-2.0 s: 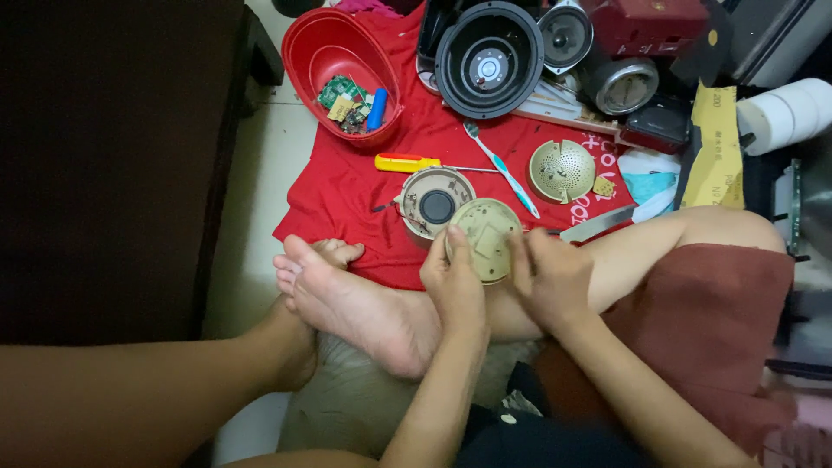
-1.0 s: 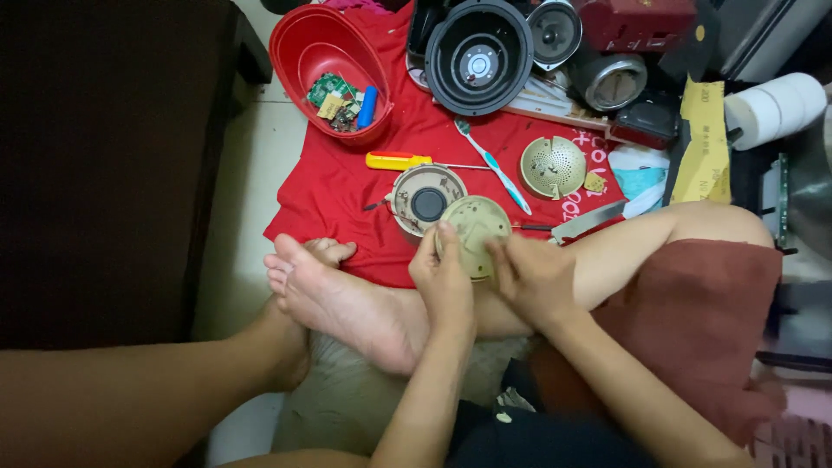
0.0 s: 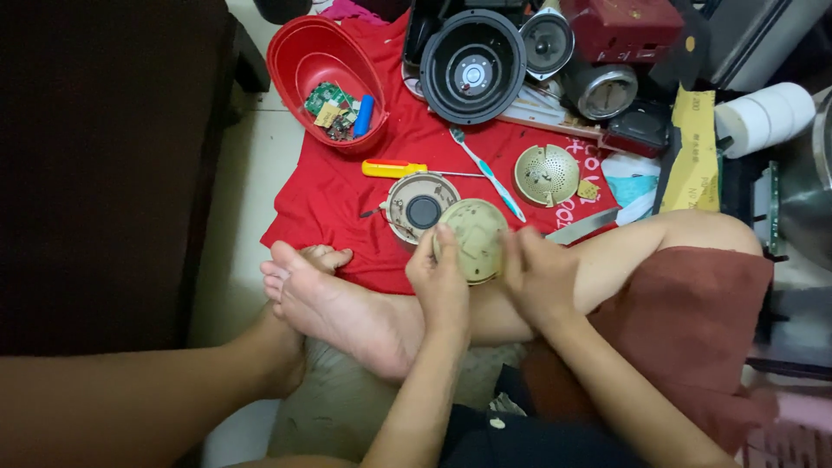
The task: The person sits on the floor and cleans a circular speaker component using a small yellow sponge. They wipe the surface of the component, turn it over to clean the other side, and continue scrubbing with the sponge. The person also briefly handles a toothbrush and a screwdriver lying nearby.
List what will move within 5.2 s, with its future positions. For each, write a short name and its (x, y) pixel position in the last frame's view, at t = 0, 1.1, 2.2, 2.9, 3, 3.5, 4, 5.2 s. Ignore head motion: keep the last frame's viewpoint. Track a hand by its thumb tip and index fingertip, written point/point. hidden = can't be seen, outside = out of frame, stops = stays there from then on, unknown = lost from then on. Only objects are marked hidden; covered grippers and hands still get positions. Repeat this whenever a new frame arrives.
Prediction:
round pale gold speaker cover: (471, 241) (466, 243) (473, 244) (485, 250) (482, 250) (482, 244) (486, 243) (477, 246)
small yellow scrubbing sponge: (503, 238) (486, 257) hidden (555, 231) (550, 230) (526, 236) (522, 243) (515, 258)
left hand: (444, 225)/(460, 220) (441, 225)/(460, 229) (449, 232)/(468, 238) (448, 231)/(462, 221) (447, 233)/(462, 225) (447, 232)/(461, 226) (487, 250)/(461, 235) (479, 254)/(453, 238)
right hand: (508, 232)/(520, 261) (482, 254)/(495, 276) (469, 263)/(487, 285) (534, 223)/(545, 218) (535, 224)/(536, 214) (509, 242)/(524, 232) (506, 244)/(523, 232) (501, 263)/(508, 249)

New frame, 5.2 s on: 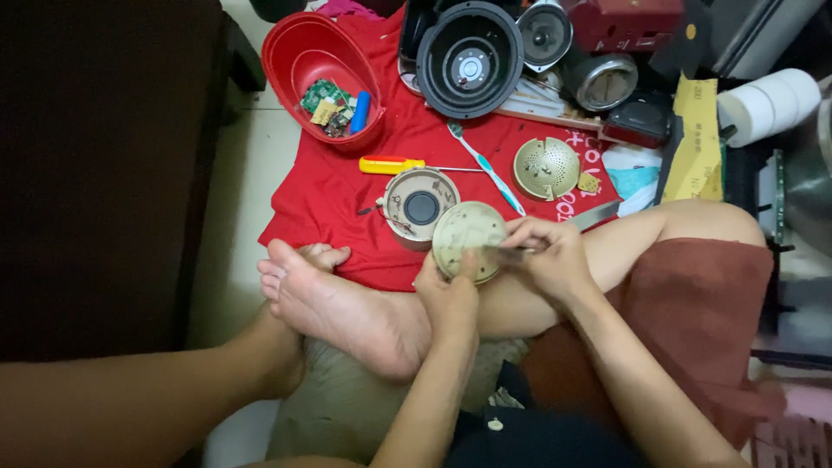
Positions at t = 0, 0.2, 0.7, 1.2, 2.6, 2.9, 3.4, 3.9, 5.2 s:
small yellow scrubbing sponge: (507, 254) (516, 233) (502, 251) (500, 248) (500, 253) (509, 241) (502, 247) (502, 244) (496, 241)
right hand: (493, 258)/(500, 245) (499, 241)/(510, 234) (483, 261)/(494, 243) (485, 255)/(495, 242) (488, 258)/(487, 255) (499, 246)/(498, 247) (485, 248)/(490, 247) (487, 241)/(494, 238) (484, 235)/(497, 235)

